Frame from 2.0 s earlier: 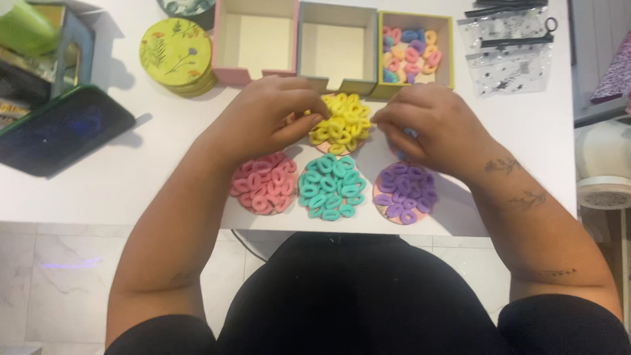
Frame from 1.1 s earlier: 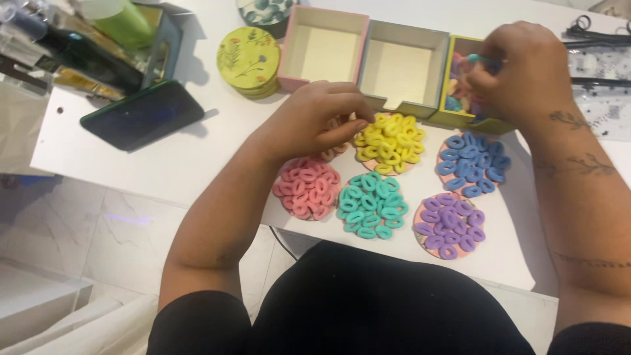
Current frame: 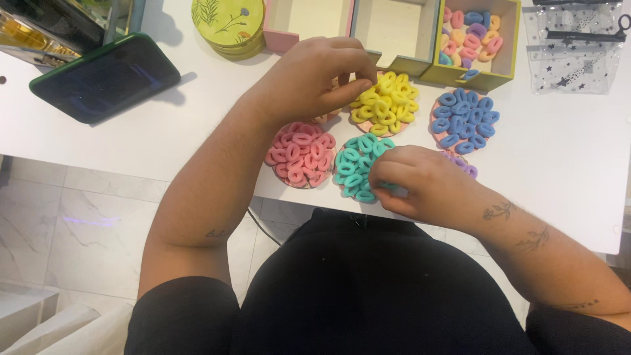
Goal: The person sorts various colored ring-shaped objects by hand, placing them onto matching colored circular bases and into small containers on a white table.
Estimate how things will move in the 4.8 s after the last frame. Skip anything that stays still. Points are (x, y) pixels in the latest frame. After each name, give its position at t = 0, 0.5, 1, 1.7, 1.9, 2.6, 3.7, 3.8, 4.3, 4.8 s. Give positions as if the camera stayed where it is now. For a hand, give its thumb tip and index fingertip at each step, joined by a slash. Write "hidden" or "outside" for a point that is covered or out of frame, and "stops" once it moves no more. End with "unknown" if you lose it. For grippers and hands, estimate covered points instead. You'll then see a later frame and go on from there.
teal ring: (452, 56) (452, 56) (452, 56) (444, 56) (441, 59) (479, 100) hidden hidden hidden hidden
teal ring: hidden hidden hidden hidden hidden (457, 63) (457, 63) (457, 63) (445, 62) (444, 51)
right hand: (374, 189)/(375, 186) (373, 184)/(373, 176) (482, 42)/(470, 37) (452, 61)/(433, 48) (445, 62)/(435, 53) (472, 109)/(482, 97) (479, 58)/(480, 69) (480, 47)/(484, 57) (456, 67)/(444, 59) (444, 66)/(451, 51)

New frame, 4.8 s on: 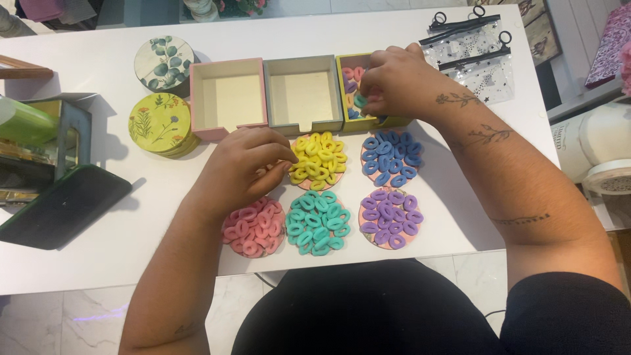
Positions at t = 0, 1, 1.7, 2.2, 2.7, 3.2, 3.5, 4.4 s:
teal ring: (360, 101) (324, 221) (327, 216) hidden hidden hidden hidden hidden
left hand: (288, 163)/(294, 163) (288, 159)/(288, 157) (287, 158)/(287, 157) (285, 160)/(292, 144) (284, 156)/(291, 142) (281, 155)/(289, 146) stops
right hand: (363, 112)/(366, 98) (326, 220)/(327, 220) (336, 211)/(318, 212) (384, 110)/(377, 114) (375, 131)/(363, 121) (378, 131)/(376, 124) (380, 126)/(377, 122) (380, 123)/(373, 126)

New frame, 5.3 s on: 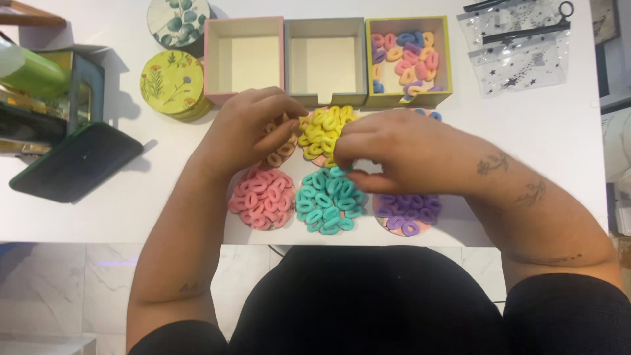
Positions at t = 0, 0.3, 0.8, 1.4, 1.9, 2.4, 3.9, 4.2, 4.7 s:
teal ring: (338, 173) (333, 195) hidden hidden hidden hidden hidden hidden hidden
pink ring: hidden hidden hidden hidden (383, 70) (253, 207) hidden hidden hidden
pink ring: hidden hidden hidden hidden hidden hidden (399, 51) (286, 183) (235, 191)
left hand: (299, 124)/(302, 117) (299, 124)/(302, 116) (306, 129)/(308, 122) (300, 122)/(304, 116) (277, 104)/(289, 101) (240, 84)/(257, 84) (281, 105)/(291, 109) (241, 86)/(263, 93) (232, 77)/(256, 83)
right hand: (349, 175)/(351, 172) (340, 211)/(335, 194) (438, 62)/(437, 62) (396, 70)/(400, 62) (381, 70)/(390, 62) (256, 212)/(267, 202) (407, 56)/(403, 47) (287, 189)/(294, 184) (244, 188)/(246, 186)

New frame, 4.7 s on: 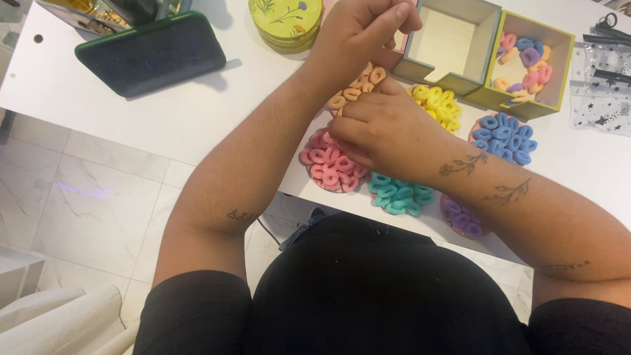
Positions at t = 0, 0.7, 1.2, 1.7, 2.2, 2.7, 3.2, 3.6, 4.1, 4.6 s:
pink ring: hidden hidden (553, 73) (553, 73) (540, 56) (449, 105) (373, 152) (344, 160) (329, 169) (326, 171)
left hand: (406, 10)/(416, 28) (403, 2)/(415, 20) (435, 53)/(435, 63) (423, 64)/(426, 73) (425, 58)/(428, 67) (428, 48)/(425, 62) stops
right hand: (340, 138)/(344, 136) (338, 150)/(332, 137) (446, 127)/(441, 117) (551, 69)/(554, 64) (539, 51)/(545, 62) (444, 111)/(442, 97) (376, 161)/(376, 151) (342, 168)/(354, 159) (327, 174)/(341, 166) (325, 176)/(337, 167)

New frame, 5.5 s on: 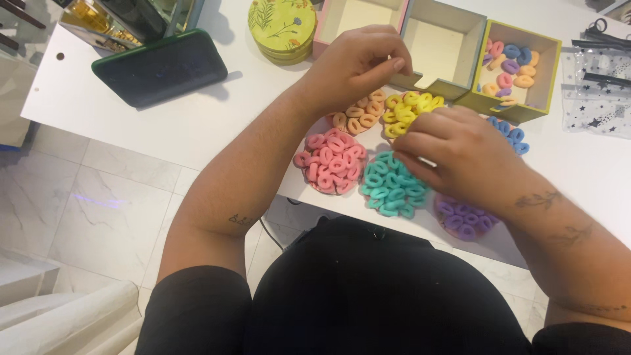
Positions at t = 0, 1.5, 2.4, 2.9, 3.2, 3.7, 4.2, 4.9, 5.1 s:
pink ring: (505, 81) (521, 55) (310, 169) (315, 165) (321, 169) hidden hidden hidden hidden
pink ring: (497, 48) (497, 48) (497, 48) (497, 48) (497, 48) (497, 48) (497, 48) (491, 51) (525, 33)
left hand: (404, 62)/(405, 74) (405, 58)/(408, 72) (375, 23)/(386, 41) (379, 26)/(389, 44) (381, 26)/(389, 45) (410, 44)/(407, 62) (403, 52)/(406, 67) (402, 48)/(406, 63) (397, 48)/(403, 61)
right hand: (393, 159)/(396, 151) (516, 53)/(526, 49) (314, 169)/(327, 162) (321, 170)/(332, 163) (358, 158)/(358, 151) (555, 95)/(554, 99) (516, 69)/(513, 68) (496, 48)/(504, 48) (532, 41)/(535, 37)

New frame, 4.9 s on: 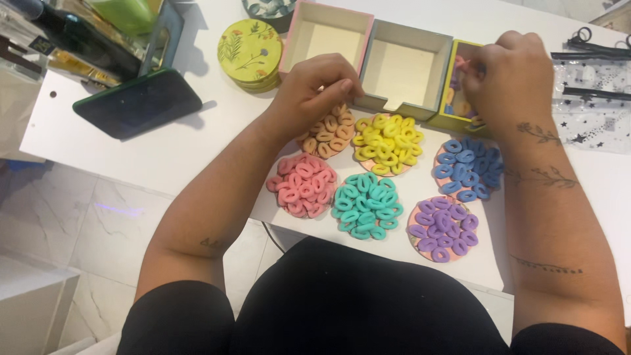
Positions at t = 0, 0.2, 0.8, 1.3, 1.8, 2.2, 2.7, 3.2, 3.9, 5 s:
pink ring: (465, 67) (495, 50) (311, 185) (286, 179) (292, 176) (292, 176) (292, 176) (292, 176) (292, 176) hidden
pink ring: (458, 62) (458, 62) (458, 62) (458, 62) (458, 62) (458, 62) (469, 64) (480, 66) (299, 189) hidden
left hand: (350, 82)/(359, 94) (346, 81)/(356, 92) (329, 81)/(339, 91) (331, 77)/(336, 88) (331, 77)/(338, 88) (356, 98)/(364, 104) (366, 106)/(375, 108) (360, 102)/(368, 107) (329, 76)/(341, 88) (407, 158)/(413, 161)
right hand: (471, 63)/(479, 63) (502, 58)/(505, 54) (313, 194)/(319, 186) (286, 183)/(292, 178) (298, 181)/(309, 177) (482, 106)/(471, 104) (465, 89)/(459, 70) (481, 77)/(483, 71) (302, 197)/(309, 188) (485, 114)/(482, 109)

